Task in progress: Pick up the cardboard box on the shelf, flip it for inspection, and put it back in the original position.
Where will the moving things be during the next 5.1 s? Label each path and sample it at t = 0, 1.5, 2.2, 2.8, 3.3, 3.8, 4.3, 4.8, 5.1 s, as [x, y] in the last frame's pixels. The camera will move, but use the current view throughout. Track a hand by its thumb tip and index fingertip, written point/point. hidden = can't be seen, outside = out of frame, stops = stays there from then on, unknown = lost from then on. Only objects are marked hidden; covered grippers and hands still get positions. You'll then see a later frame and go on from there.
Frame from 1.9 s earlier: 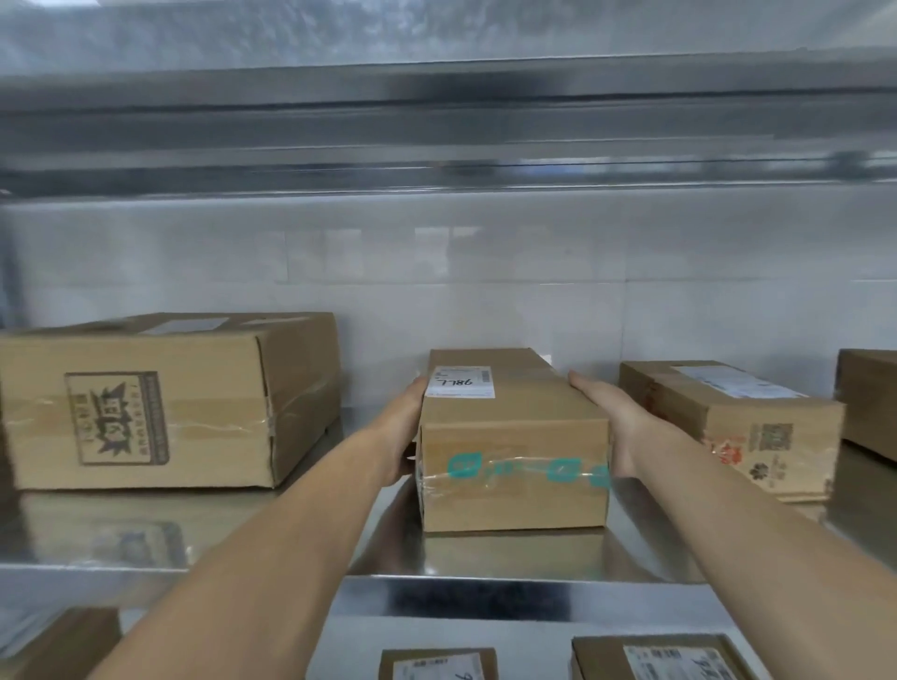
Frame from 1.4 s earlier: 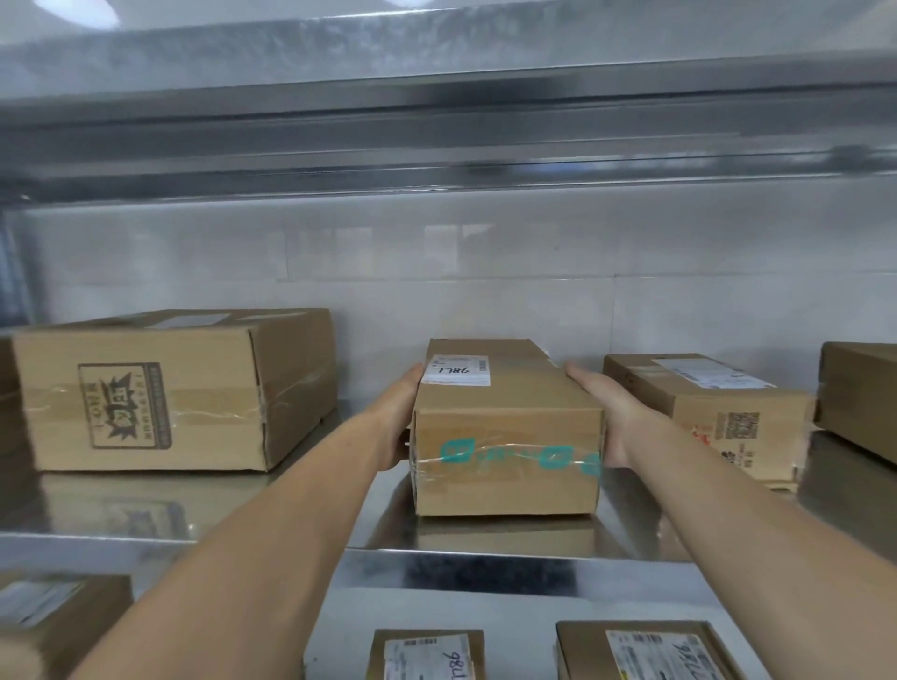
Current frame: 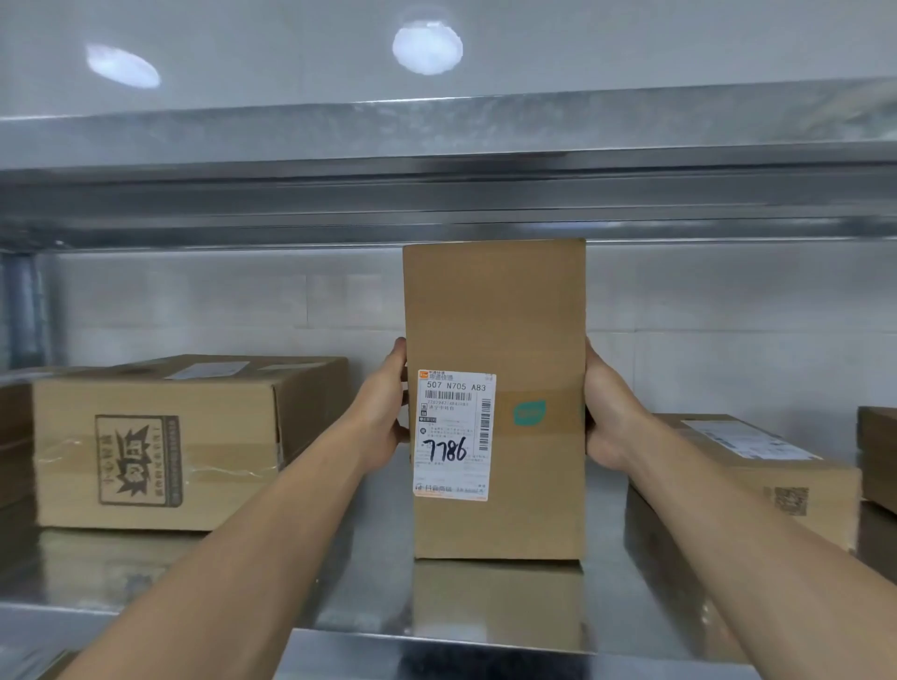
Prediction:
cardboard box with teal-printed tape: [498, 401] [489, 418] [512, 428] [521, 445] [490, 411] [486, 416] [482, 418] [479, 398] [477, 420]
left hand: [404, 337]/[443, 364] [400, 373]/[437, 386] [414, 381]/[422, 361] [382, 366]/[384, 386] [349, 366]/[361, 380] [338, 360]/[335, 368] [330, 364]/[333, 370] [345, 361]/[349, 372] [340, 367]/[343, 384]
right hand: [568, 328]/[530, 353] [554, 363]/[549, 367] [578, 370]/[557, 402] [631, 360]/[586, 374] [620, 354]/[603, 370] [607, 354]/[578, 384] [588, 373]/[578, 391] [599, 386]/[582, 378] [607, 373]/[591, 383]

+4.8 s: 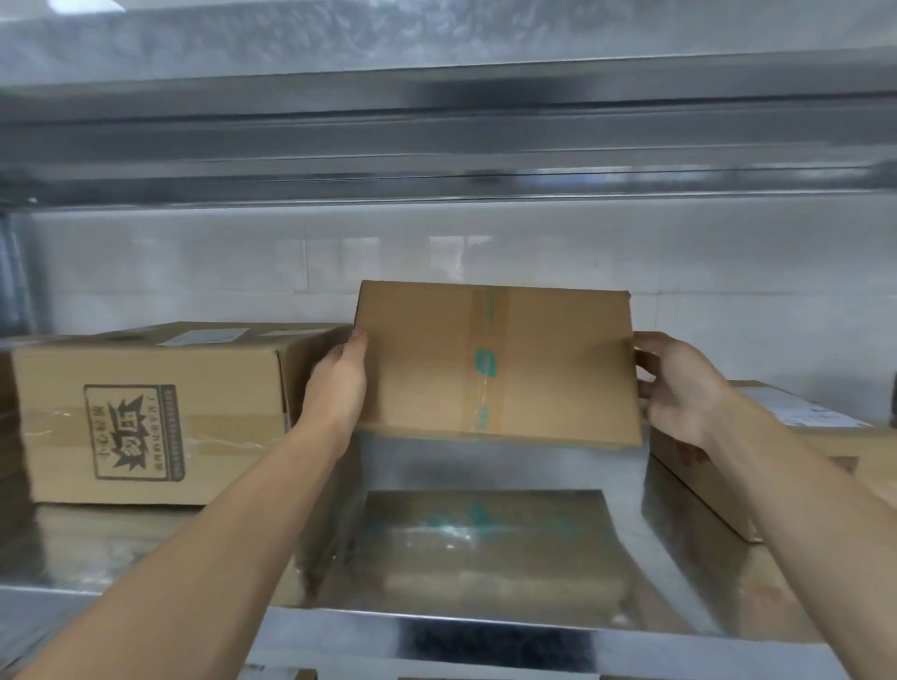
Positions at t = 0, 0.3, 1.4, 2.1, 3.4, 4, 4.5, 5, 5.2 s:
cardboard box with teal-printed tape: [498, 365] [497, 388] [503, 365] [504, 389] [513, 442] [513, 447] stops
left hand: [354, 326]/[357, 338] [349, 332]/[351, 350] [341, 324]/[373, 341] [355, 334]/[391, 358] [382, 385]/[386, 404] [419, 392]/[406, 417] [416, 398]/[409, 422] [418, 396]/[405, 423] [417, 388]/[405, 418]
right hand: [629, 350]/[610, 343] [639, 337]/[622, 347] [646, 325]/[627, 334] [643, 340]/[626, 349] [610, 391]/[605, 412] [591, 398]/[601, 427] [593, 405]/[599, 434] [592, 402]/[600, 431] [592, 394]/[598, 424]

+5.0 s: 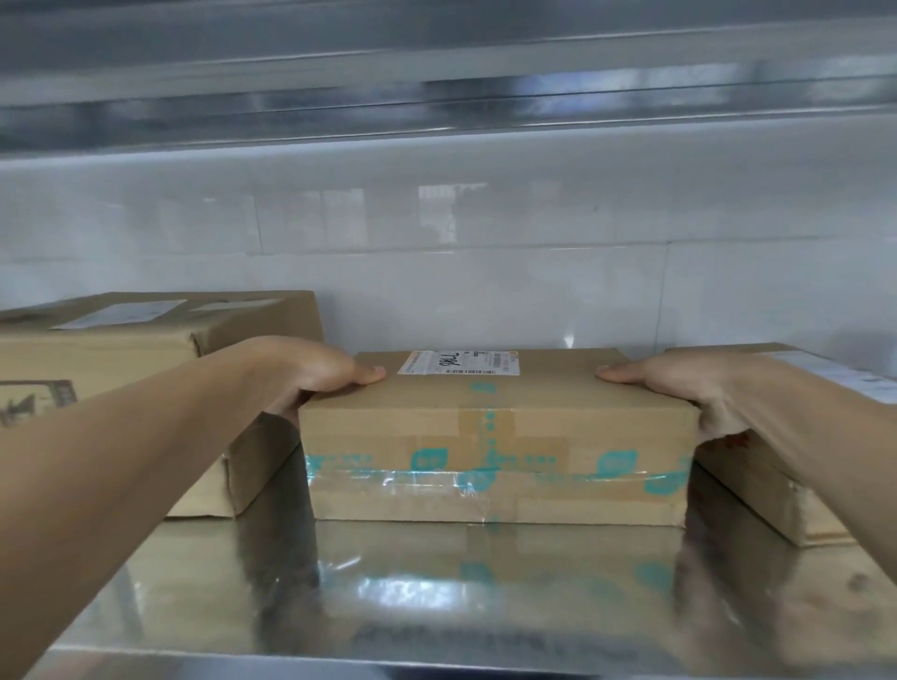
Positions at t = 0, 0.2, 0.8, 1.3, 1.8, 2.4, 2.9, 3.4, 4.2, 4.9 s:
cardboard box with teal-printed tape: [498, 435] [497, 432] [498, 374] [491, 406] [497, 413] [496, 415] [499, 416] [495, 417] [488, 374] [492, 417]
left hand: [386, 373]/[373, 404] [384, 365]/[372, 399] [368, 351]/[351, 344] [345, 383]/[328, 375] [356, 290]/[346, 336] [368, 320]/[357, 348] [365, 320]/[354, 350] [365, 318]/[355, 348] [329, 262]/[332, 314] [341, 337]/[353, 370]
right hand: [591, 374]/[600, 407] [591, 365]/[598, 399] [645, 296]/[614, 324] [693, 278]/[630, 320] [599, 302]/[615, 338] [598, 314]/[613, 347] unknown

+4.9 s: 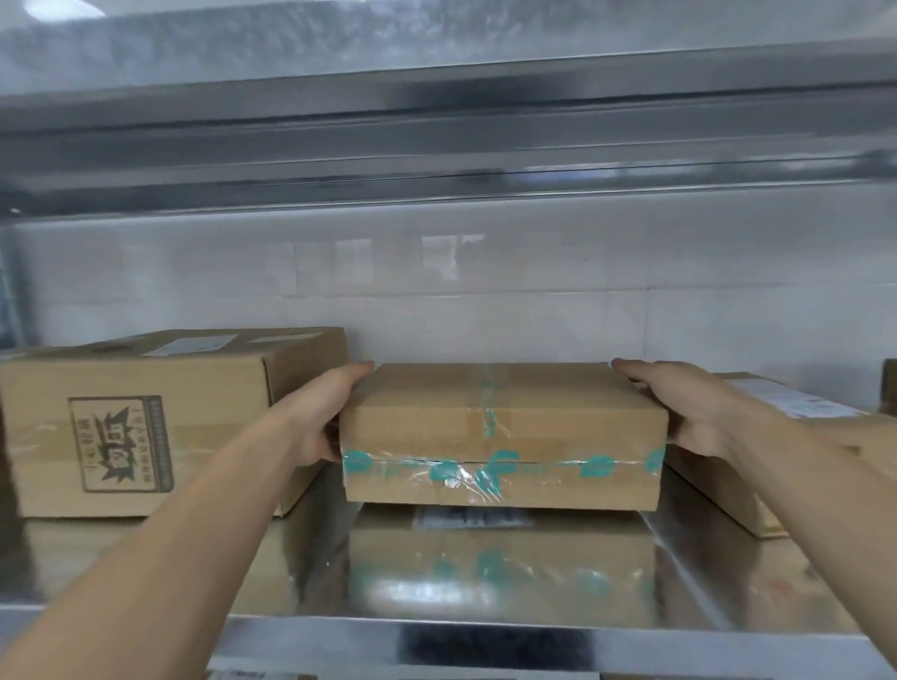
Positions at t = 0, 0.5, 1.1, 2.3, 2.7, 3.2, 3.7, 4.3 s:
cardboard box with teal-printed tape: [502, 435] [506, 448] [510, 452] [505, 386] [494, 374] [521, 378] [529, 380] [519, 347]
left hand: [377, 367]/[385, 394] [401, 388]/[386, 419] [404, 407]/[390, 428] [362, 280]/[370, 280] [431, 208]/[424, 216] [484, 213]/[484, 252] [492, 228]/[500, 243] [496, 197]/[487, 220]
right hand: [605, 362]/[602, 386] [585, 387]/[594, 406] [575, 410]/[590, 423] [577, 387]/[561, 391] [533, 350]/[522, 385] [523, 203]/[520, 245] [542, 226]/[532, 251] [534, 190]/[533, 222]

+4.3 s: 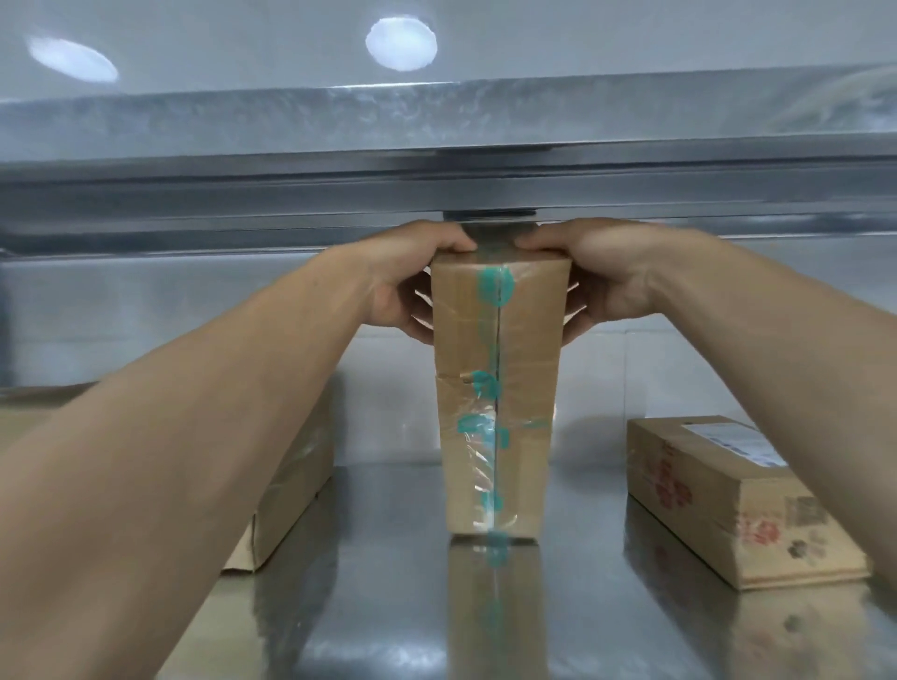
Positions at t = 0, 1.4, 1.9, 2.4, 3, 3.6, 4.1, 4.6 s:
cardboard box with teal-printed tape: [498, 397] [491, 487] [503, 489] [506, 496] [506, 495] [488, 384] [488, 422] [490, 427]
left hand: [474, 254]/[466, 275] [407, 394]/[435, 436] [474, 367]/[454, 419] [488, 407]/[484, 434] [487, 406]/[487, 433] [488, 414]/[452, 384] [457, 391]/[445, 414] [414, 238]/[420, 292]
right hand: [509, 248]/[510, 277] [553, 398]/[509, 417] [513, 377]/[509, 425] [496, 415]/[503, 446] [499, 416]/[504, 444] [499, 411]/[520, 364] [568, 333]/[528, 364] [539, 218]/[531, 274]

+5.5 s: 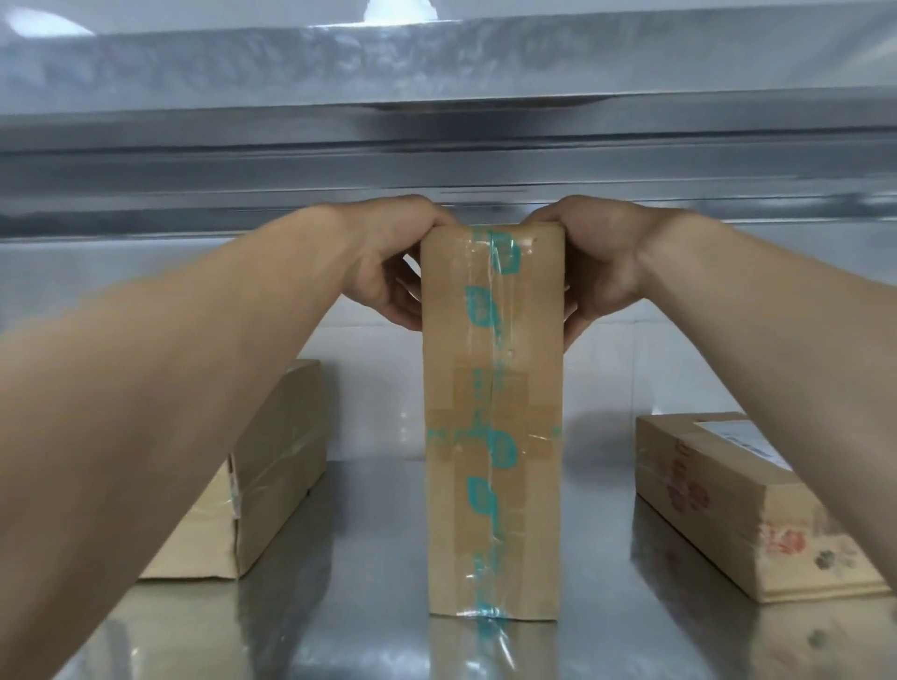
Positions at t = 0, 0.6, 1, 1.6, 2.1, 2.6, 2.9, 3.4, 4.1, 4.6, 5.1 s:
cardboard box with teal-printed tape: [493, 421] [563, 410] [549, 435] [478, 489] [462, 509] [458, 491] stops
left hand: [460, 246]/[466, 269] [429, 447]/[435, 509] [396, 420]/[410, 475] [349, 388]/[359, 435] [344, 390]/[339, 431] [352, 388]/[342, 424] [349, 392]/[345, 425] [349, 399]/[346, 428] [365, 370]/[347, 385] [557, 341]/[544, 353] [697, 402]/[687, 413]
right hand: [514, 255]/[502, 272] [655, 269]/[635, 269] [688, 349]/[651, 348] [618, 389]/[587, 434] [607, 415]/[578, 432] [581, 428]/[563, 444] [578, 426]/[563, 442] [576, 427]/[562, 442] [610, 419]/[602, 432] [768, 349]/[753, 357] [869, 415]/[851, 425]

